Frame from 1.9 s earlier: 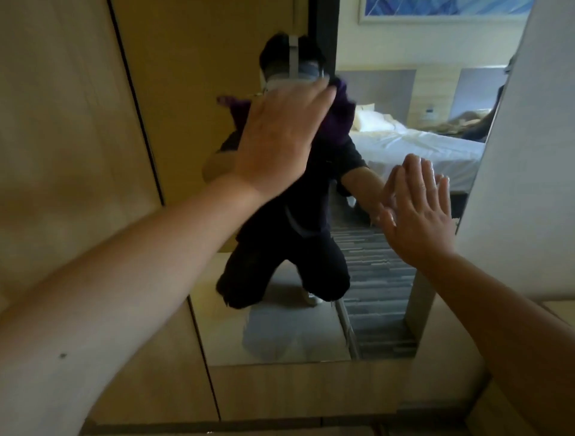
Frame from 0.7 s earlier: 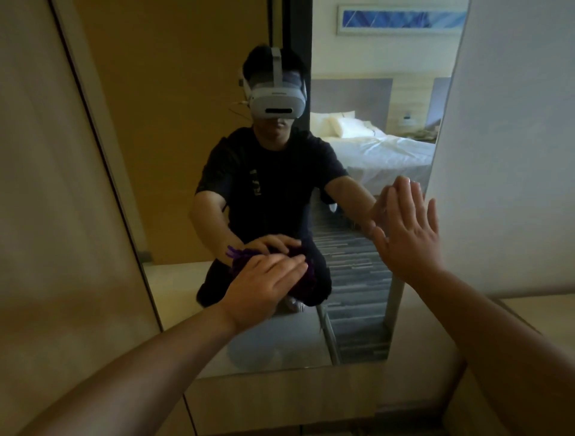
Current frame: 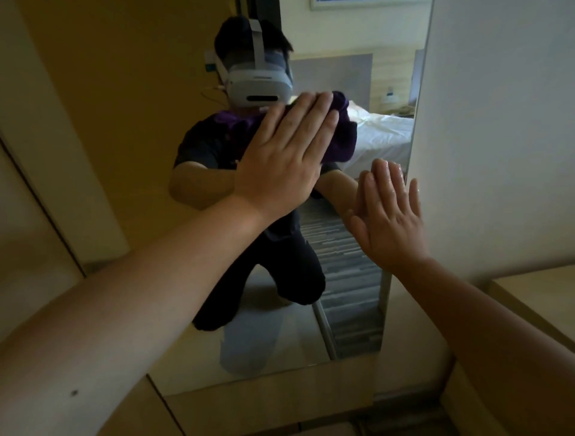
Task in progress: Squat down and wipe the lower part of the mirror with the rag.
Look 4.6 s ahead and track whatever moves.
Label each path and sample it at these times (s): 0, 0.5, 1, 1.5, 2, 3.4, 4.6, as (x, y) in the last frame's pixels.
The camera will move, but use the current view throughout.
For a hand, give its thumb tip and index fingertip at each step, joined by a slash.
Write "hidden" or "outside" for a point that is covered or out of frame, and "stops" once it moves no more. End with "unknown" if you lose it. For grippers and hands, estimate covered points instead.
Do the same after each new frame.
purple rag: (292, 133) (298, 283) (353, 117) (357, 199) (337, 301) (151, 301) (189, 239)
left hand: (317, 147)/(330, 108) (314, 296)/(328, 273) (360, 120)/(377, 95) (380, 218)/(395, 187) (347, 316)/(364, 297) (171, 306)/(182, 287) (199, 245)/(211, 225)
right hand: (352, 213)/(371, 170) (374, 211)/(371, 173) (416, 197)/(426, 164) (402, 204)/(423, 168) (403, 204)/(423, 167) (247, 309)/(235, 275) (302, 303)/(302, 260)

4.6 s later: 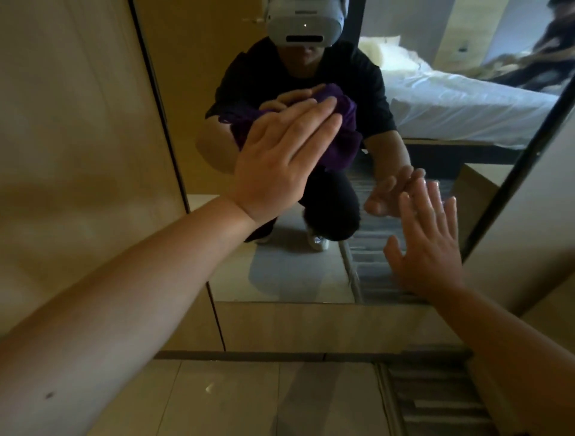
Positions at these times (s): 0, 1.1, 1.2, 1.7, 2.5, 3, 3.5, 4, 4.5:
purple rag: (301, 129) (301, 228) (310, 202) (315, 259) (384, 157) (398, 218) (366, 283) (480, 151) (420, 264)
left hand: (311, 138)/(331, 115) (336, 244)/(337, 218) (350, 221)/(348, 189) (343, 274)/(348, 261) (425, 164)/(420, 144) (431, 228)/(441, 216) (385, 293)/(398, 286) (527, 159)/(524, 139) (449, 277)/(455, 271)
right hand: (389, 234)/(404, 186) (397, 233)/(413, 187) (397, 233)/(413, 188) (398, 229)/(413, 188) (463, 236)/(483, 194) (470, 231)/(479, 194) (483, 234)/(483, 195) (525, 217)/(543, 187) (507, 227)/(529, 193)

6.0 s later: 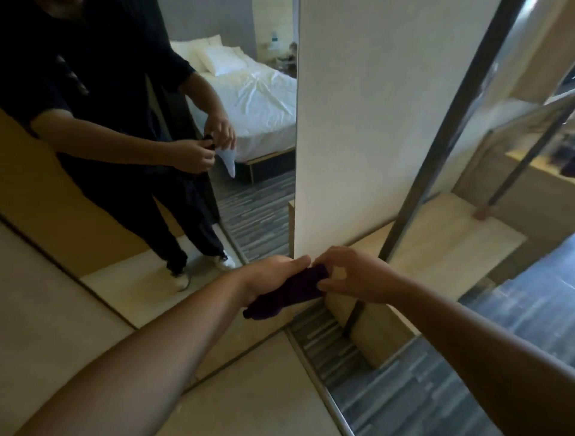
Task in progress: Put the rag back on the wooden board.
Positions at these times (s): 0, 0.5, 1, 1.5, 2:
purple rag: (287, 291) (394, 304) (478, 268) (495, 258) (436, 274)
left hand: (314, 254)/(310, 283) (390, 291)/(394, 305) (484, 249)/(474, 255) (477, 248)/(477, 251) (415, 272)/(417, 273)
right hand: (317, 283)/(309, 269) (435, 280)/(436, 277) (501, 259)/(492, 249) (519, 251)/(505, 245) (452, 269)/(448, 269)

